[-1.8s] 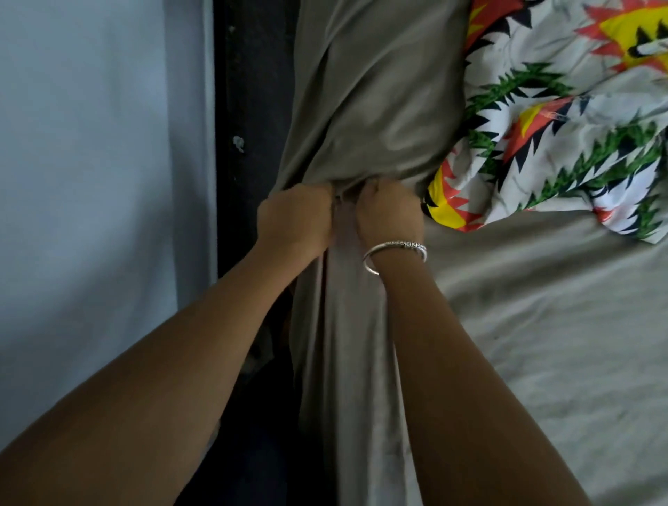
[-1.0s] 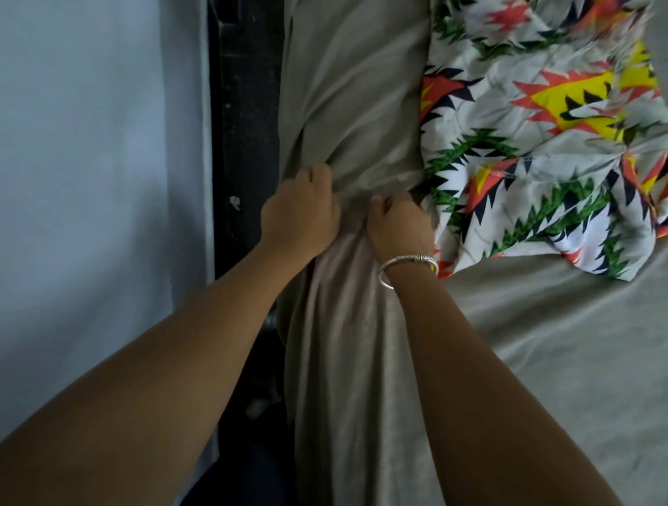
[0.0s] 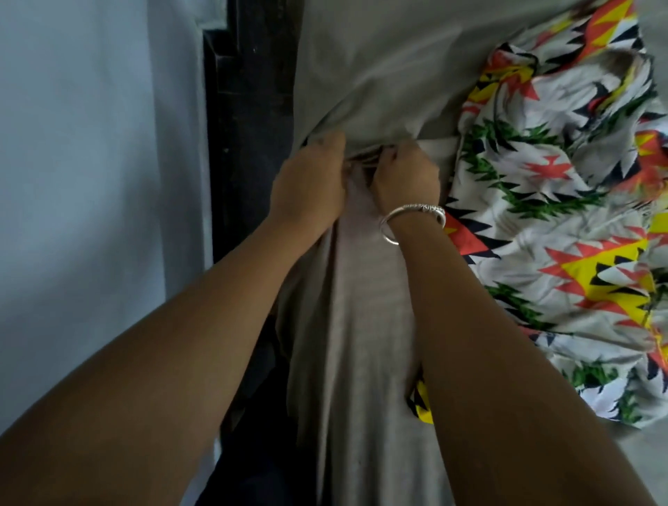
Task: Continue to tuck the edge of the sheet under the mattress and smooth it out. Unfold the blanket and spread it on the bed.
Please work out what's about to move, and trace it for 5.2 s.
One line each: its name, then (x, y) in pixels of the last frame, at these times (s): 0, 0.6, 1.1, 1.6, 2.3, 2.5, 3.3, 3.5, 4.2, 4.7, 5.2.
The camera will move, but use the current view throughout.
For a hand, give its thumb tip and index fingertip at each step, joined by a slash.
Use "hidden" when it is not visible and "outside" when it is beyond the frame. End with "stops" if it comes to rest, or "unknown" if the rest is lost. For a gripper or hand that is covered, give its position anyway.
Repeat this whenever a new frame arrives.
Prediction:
grey-green bed sheet: (371, 334) (380, 209) (372, 132) (356, 84) outside outside outside outside outside (394, 231) (400, 185)
colorful diamond-patterned blanket: (569, 230) (569, 230) (569, 230) (569, 230) (569, 230) (569, 230) (512, 243) (503, 251) (551, 210) stops
left hand: (338, 156)/(332, 153) (374, 69)/(345, 43) outside outside outside (569, 67)/(558, 71) (574, 178)/(557, 69) (553, 184)/(550, 108) (397, 139)/(388, 119) (318, 112)/(297, 115) (299, 59)/(291, 72)
right hand: (394, 149)/(394, 155) (401, 57)/(429, 80) outside outside outside (553, 89)/(588, 77) (594, 221)/(638, 237) (570, 241)/(629, 256) (484, 183)/(494, 195) (313, 197)/(312, 213) (290, 134)/(299, 149)

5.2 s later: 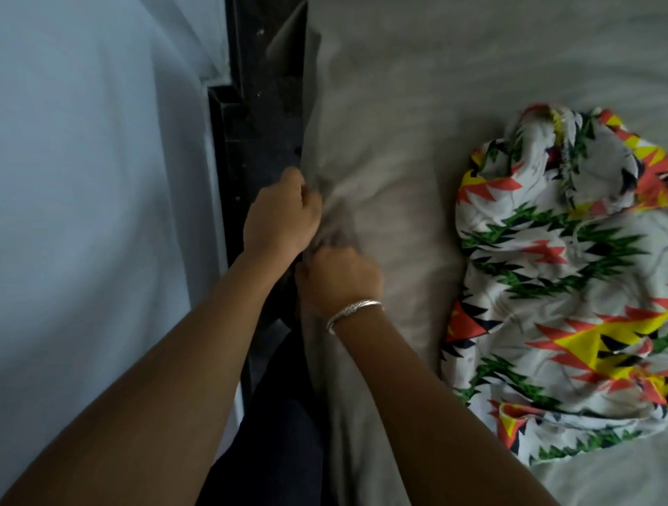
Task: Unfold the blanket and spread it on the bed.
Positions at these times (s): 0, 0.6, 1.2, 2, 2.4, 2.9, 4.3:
grey-green bed sheet: (412, 271) (433, 207) (440, 179) (629, 465) stops
colorful diamond-patterned blanket: (564, 292) (564, 292) (564, 292) (522, 309) (496, 312) (599, 331) outside
left hand: (311, 183)/(304, 195) (314, 74)/(310, 79) outside/(339, 9) (604, 191)/(564, 165) (614, 205)/(619, 189) outside/(667, 269) unknown
right hand: (306, 256)/(315, 260) (317, 129)/(317, 130) (285, 78)/outside (627, 228)/(654, 220) (586, 243)/(636, 199) outside unknown

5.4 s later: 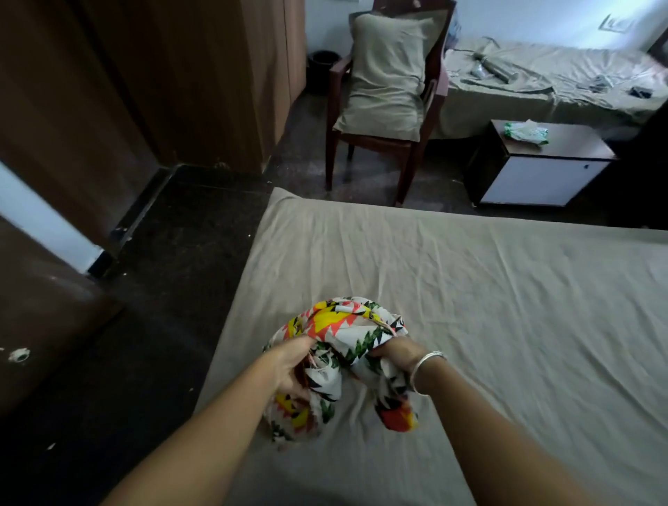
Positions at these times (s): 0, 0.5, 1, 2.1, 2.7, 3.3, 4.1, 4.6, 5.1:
colorful diamond-patterned blanket: (342, 344) (345, 338) (338, 332) (349, 140) (339, 238) (337, 257) (327, 297) (322, 311) (331, 343)
left hand: (331, 339)/(339, 364) (339, 346)/(347, 353) (329, 337)/(324, 347) (338, 154)/(338, 144) (311, 266)/(320, 266) (296, 337)/(303, 321) (280, 395)/(270, 394) (253, 407)/(244, 424) (239, 481)/(236, 472)
right hand: (362, 354)/(364, 352) (351, 336)/(342, 354) (356, 343)/(359, 351) (372, 167)/(373, 165) (373, 280)/(370, 269) (379, 312)/(373, 311) (379, 393)/(372, 397) (357, 455)/(355, 454) (356, 469)/(351, 463)

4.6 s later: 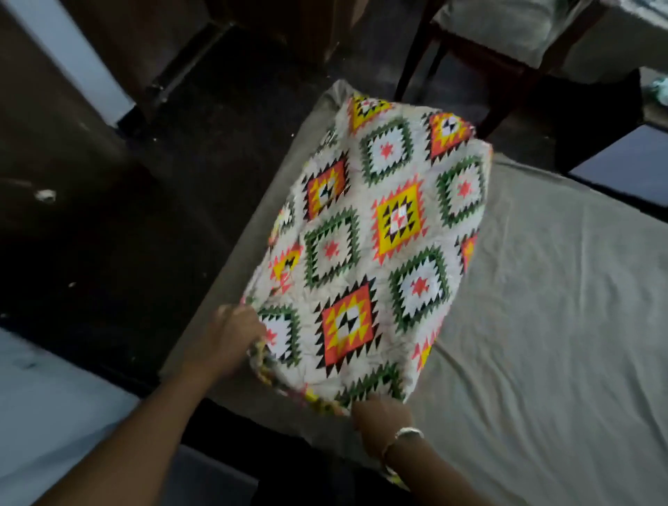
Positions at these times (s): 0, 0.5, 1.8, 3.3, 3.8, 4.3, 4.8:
colorful diamond-patterned blanket: (365, 250) (365, 290) (302, 360) (341, 359) (341, 355) (335, 338) (314, 339)
left hand: (262, 333)/(249, 346) (232, 395)/(231, 385) outside (368, 477)/(367, 477) (363, 493)/(351, 475) (358, 486)/(358, 500) (211, 392)/(185, 388)
right hand: (362, 415)/(357, 410) (355, 425)/(350, 415) outside (374, 459)/(367, 457) (367, 454)/(368, 463) (371, 493)/(379, 484) (228, 398)/(210, 371)

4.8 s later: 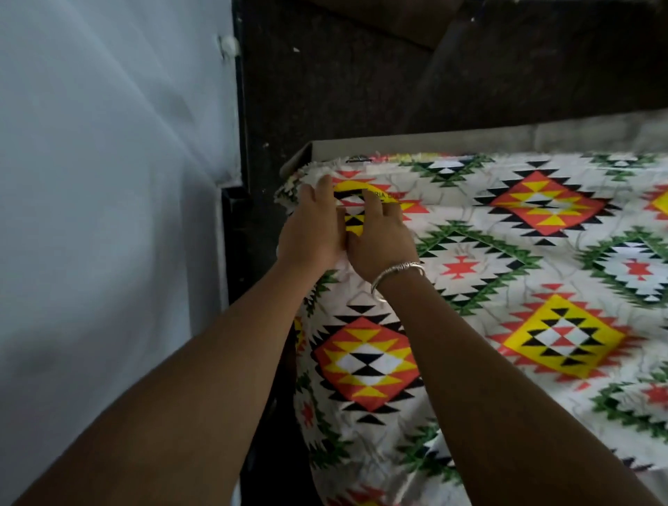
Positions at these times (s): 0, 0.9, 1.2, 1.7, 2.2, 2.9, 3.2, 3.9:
colorful diamond-patterned blanket: (511, 297) (515, 291) (516, 290) (451, 323) (427, 308) (490, 284) (495, 296) (525, 313)
left hand: (343, 205)/(331, 172) (334, 203)/(326, 198) (338, 199)/(332, 183) (345, 207)/(330, 180) (313, 162)/(305, 144) (343, 404)/(325, 395) (341, 478)/(345, 478) outside
right hand: (349, 230)/(366, 189) (364, 199)/(360, 194) (364, 186)/(365, 170) (358, 184)/(360, 171) (372, 151)/(362, 131) (376, 378)/(388, 374) (420, 489)/(427, 504) outside

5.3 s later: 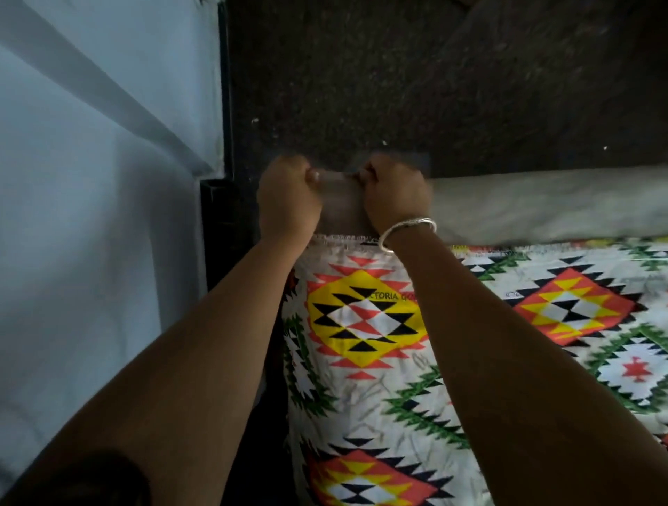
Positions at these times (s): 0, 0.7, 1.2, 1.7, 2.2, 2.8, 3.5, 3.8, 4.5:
grey-green bed sheet: (511, 209) (503, 219) (526, 206) (540, 240) (555, 239) (551, 248) (571, 265) (586, 266) (471, 237)
left hand: (305, 167)/(306, 175) (356, 169)/(354, 154) (440, 217)/(441, 183) (501, 221)/(513, 181) (542, 206)/(565, 171) (594, 166)/(608, 169) outside outside outside
right hand: (368, 166)/(367, 171) (381, 164)/(388, 155) (424, 227)/(453, 178) (471, 228)/(520, 193) (547, 191)/(561, 177) (565, 180)/(579, 175) outside outside outside

